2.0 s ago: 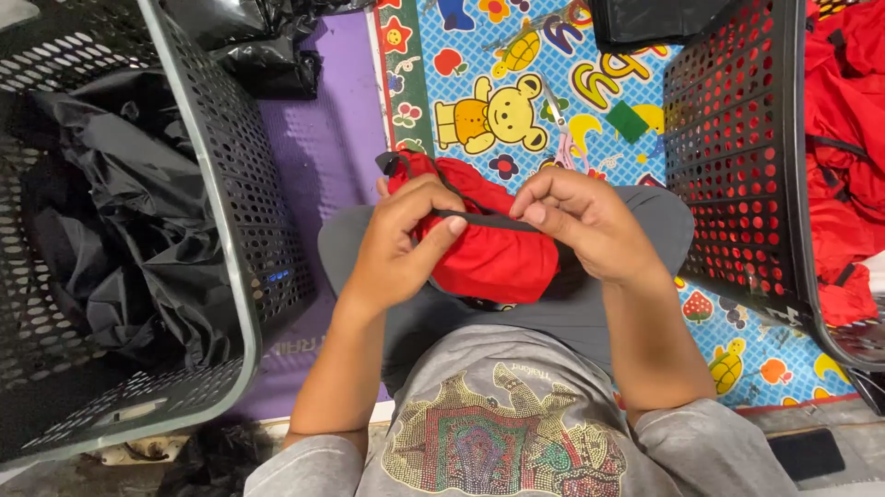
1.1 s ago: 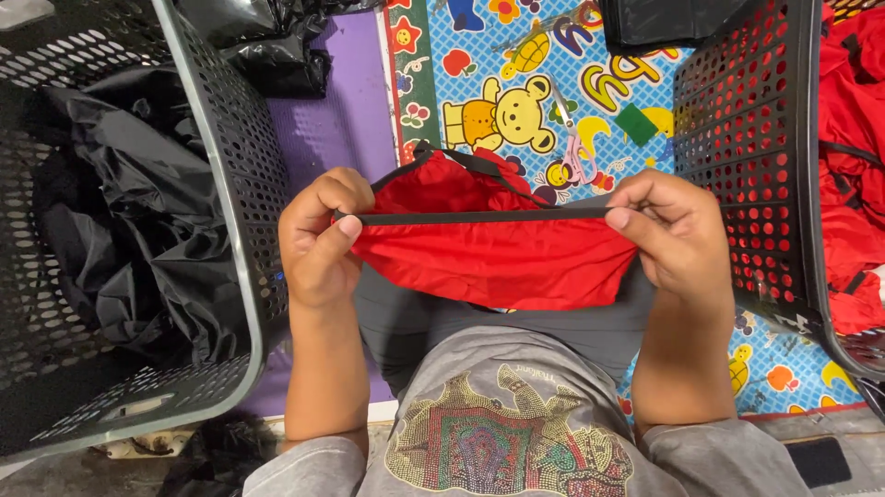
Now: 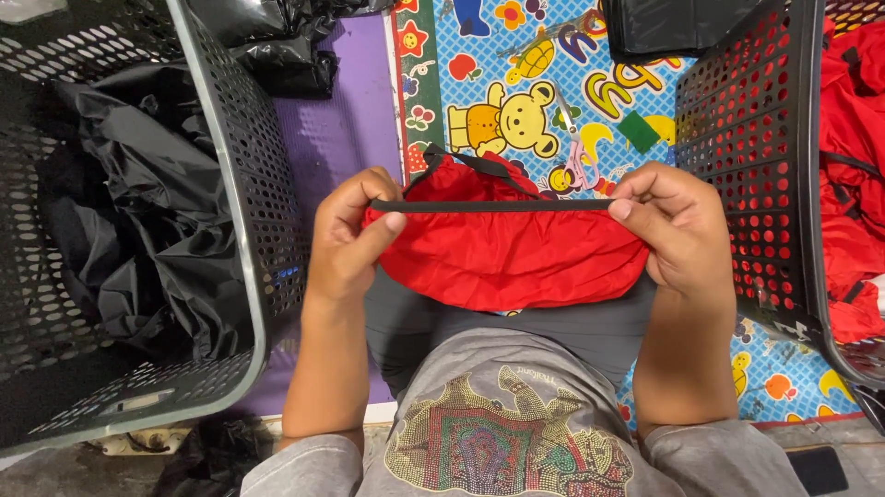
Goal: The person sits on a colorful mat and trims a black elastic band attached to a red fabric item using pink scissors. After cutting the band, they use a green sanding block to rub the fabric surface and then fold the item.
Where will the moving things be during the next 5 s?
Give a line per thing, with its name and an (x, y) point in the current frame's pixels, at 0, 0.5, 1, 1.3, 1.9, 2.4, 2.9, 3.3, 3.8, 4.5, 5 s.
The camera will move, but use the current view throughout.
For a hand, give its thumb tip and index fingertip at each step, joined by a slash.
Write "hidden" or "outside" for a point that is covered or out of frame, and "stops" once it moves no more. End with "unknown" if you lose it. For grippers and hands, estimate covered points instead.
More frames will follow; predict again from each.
red fabric cover with black elastic band: (503, 239) (504, 242) (504, 241) (506, 241) (503, 237) (491, 239) (493, 219) (484, 219) (488, 220) (485, 221) (510, 234)
left hand: (397, 222)/(386, 219) (420, 226)/(408, 223) (403, 208)/(395, 225) (381, 206)/(392, 230) (370, 190)/(389, 181) (420, 207)/(437, 199) (439, 214)/(423, 240) (373, 215)/(357, 244) (366, 218)/(349, 248) (378, 220)/(368, 252) (494, 233)/(506, 198)
right hand: (619, 210)/(617, 204) (616, 217)/(619, 206) (630, 204)/(634, 215) (677, 211)/(655, 240) (674, 193)/(659, 218) (575, 224)/(568, 241) (562, 218)/(566, 248) (595, 216)/(595, 246) (597, 217)/(600, 244) (588, 233)/(591, 244) (534, 244)/(540, 241)

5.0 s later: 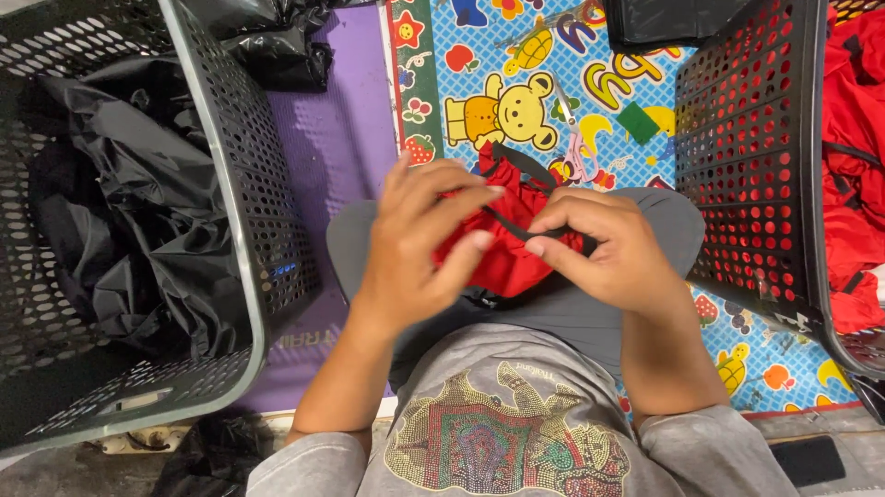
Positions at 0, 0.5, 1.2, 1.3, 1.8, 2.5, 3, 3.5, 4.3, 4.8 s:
red fabric cover with black elastic band: (506, 232) (503, 234) (507, 233) (505, 233) (496, 237) (486, 234) (475, 201) (480, 209) (485, 227) (509, 243)
left hand: (489, 231)/(500, 195) (471, 241)/(482, 241) (423, 234)/(435, 235) (425, 234)/(430, 233) (364, 232)/(359, 230) (359, 225)/(369, 210) (288, 203)/(305, 236) (300, 202)/(320, 230) (326, 204)/(329, 223) (501, 219)/(494, 222)
right hand: (530, 241)/(537, 238) (559, 228)/(557, 233) (589, 227)/(590, 235) (586, 229)/(590, 235) (615, 223)/(619, 221) (591, 232)/(589, 218) (650, 207)/(638, 238) (668, 202)/(650, 216) (621, 207)/(614, 223) (534, 221)/(529, 225)

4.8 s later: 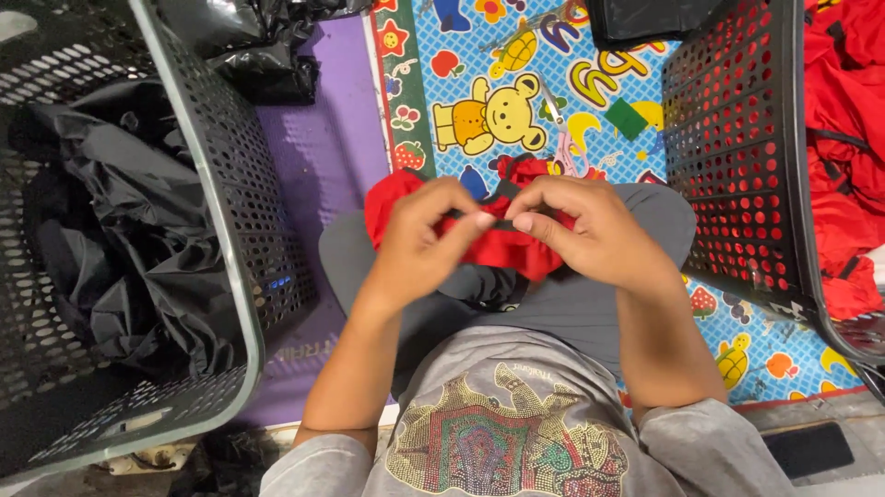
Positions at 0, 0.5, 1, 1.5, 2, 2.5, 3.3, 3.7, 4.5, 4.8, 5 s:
red fabric cover with black elastic band: (495, 243) (482, 266) (476, 233) (458, 264) (459, 243) (485, 259) (490, 254) (476, 231) (473, 240) stops
left hand: (486, 219)/(480, 223) (366, 194)/(368, 220) (394, 202)/(417, 223) (419, 197)/(399, 216) (398, 200)/(364, 226) (500, 232)/(495, 218) (489, 256)/(493, 241) (486, 246)/(486, 239) (491, 255)/(498, 237) (484, 241)/(488, 224) (483, 236)/(484, 223)
right hand: (519, 220)/(515, 225) (583, 215)/(591, 240) (552, 224)/(559, 224) (509, 240)/(500, 216) (531, 213)/(526, 219) (510, 224)/(506, 226) (514, 222)/(509, 228) (497, 225)/(498, 228) (507, 214)/(504, 227) stops

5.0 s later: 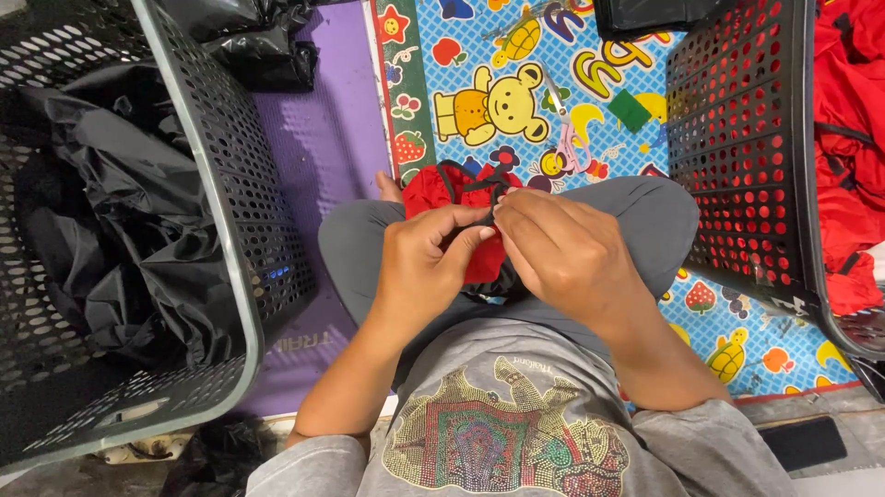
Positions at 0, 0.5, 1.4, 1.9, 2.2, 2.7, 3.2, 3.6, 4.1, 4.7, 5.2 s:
red fabric cover with black elastic band: (478, 235) (476, 235) (476, 246) (475, 242) (471, 240) (470, 239) (473, 240) (474, 234) (467, 224) (446, 194) (435, 193)
pink-handled scissors: (564, 117) (564, 117) (564, 117) (564, 117) (564, 117) (564, 117) (564, 117) (564, 117) (561, 110) (553, 118) (541, 195)
left hand: (485, 229)/(486, 215) (476, 230)/(481, 222) (462, 222)/(480, 219) (480, 233)/(483, 222) (483, 230)/(487, 224) (481, 229)/(487, 226) (479, 225)/(486, 217) (480, 211)/(484, 205) (464, 179)/(466, 180) (452, 164)/(457, 159) (445, 173)/(450, 172)
right hand: (505, 207)/(502, 217) (514, 204)/(511, 214) (497, 217)/(495, 210) (496, 217)/(490, 213) (483, 214)/(490, 221) (486, 217)/(484, 217) (495, 208)/(492, 208) (484, 201)/(496, 209) (563, 139)/(576, 144) (549, 158)/(560, 159) (564, 247)/(560, 209)

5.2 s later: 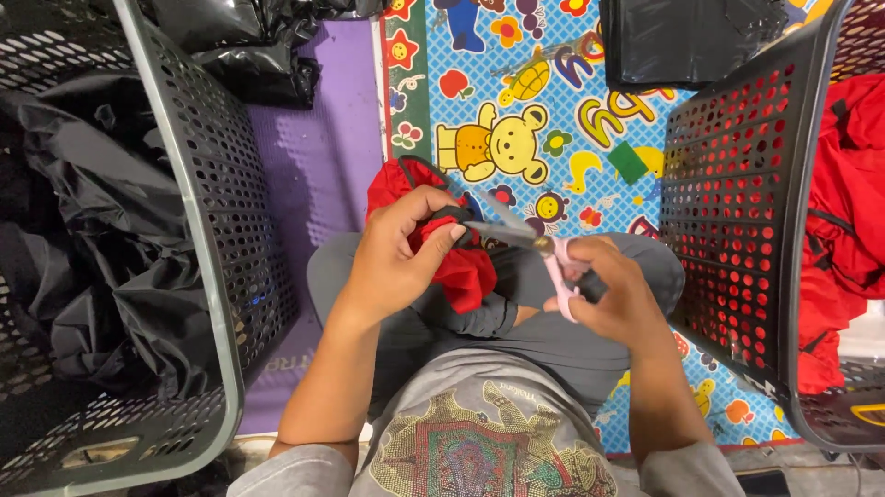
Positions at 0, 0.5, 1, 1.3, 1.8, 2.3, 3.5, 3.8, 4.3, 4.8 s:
red fabric cover with black elastic band: (445, 246) (439, 253) (439, 252) (442, 254) (436, 258) (433, 258) (436, 258) (433, 259) (433, 259) (448, 262)
pink-handled scissors: (545, 246) (539, 253) (562, 243) (540, 255) (540, 256) (548, 248) (535, 259) (534, 260) (556, 251) (550, 256)
left hand: (457, 227)/(462, 226) (457, 240)/(459, 238) (453, 240)/(460, 234) (454, 244)/(459, 235) (455, 247)/(460, 244) (450, 247)/(457, 244) (451, 249)/(457, 241) (449, 250)/(455, 247) (446, 249)/(457, 242) (450, 241)/(459, 229)
right hand: (562, 296)/(562, 260) (575, 294)/(566, 266) (586, 283)/(579, 269) (581, 298)/(574, 275) (579, 289)/(569, 274) (586, 278)/(579, 272) (575, 304)/(568, 280) (574, 300)/(563, 280) (590, 291)/(581, 276) (572, 301)/(573, 278)

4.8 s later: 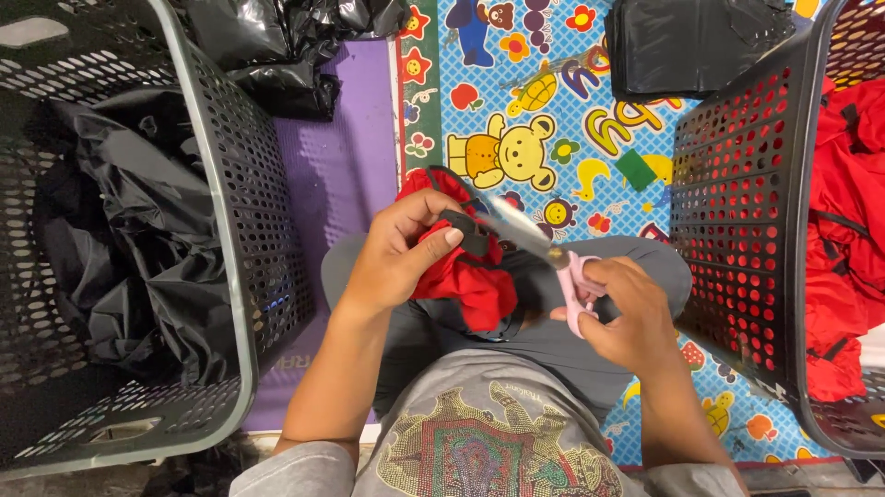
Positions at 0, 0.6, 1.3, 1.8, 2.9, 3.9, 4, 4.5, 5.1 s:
red fabric cover with black elastic band: (456, 257) (466, 263) (488, 263) (476, 245) (492, 220) (491, 227) (489, 224) (490, 218) (485, 215)
pink-handled scissors: (556, 255) (548, 257) (590, 205) (512, 236) (544, 258) (562, 258) (590, 247) (580, 172) (590, 167)
left hand: (458, 237)/(467, 226) (469, 238)/(476, 224) (489, 253)/(492, 241) (468, 230)/(469, 219) (465, 227)/(459, 205) (472, 231)/(463, 212) (472, 229)/(461, 225) (506, 244)/(510, 264) (499, 238)/(505, 234)
right hand: (579, 301)/(579, 277) (574, 295)/(581, 275) (521, 260)/(550, 234) (474, 275)/(492, 267) (555, 305)/(575, 281) (574, 303)/(583, 291) (580, 301)/(587, 286) (511, 237)/(535, 228) (520, 232)/(544, 224)

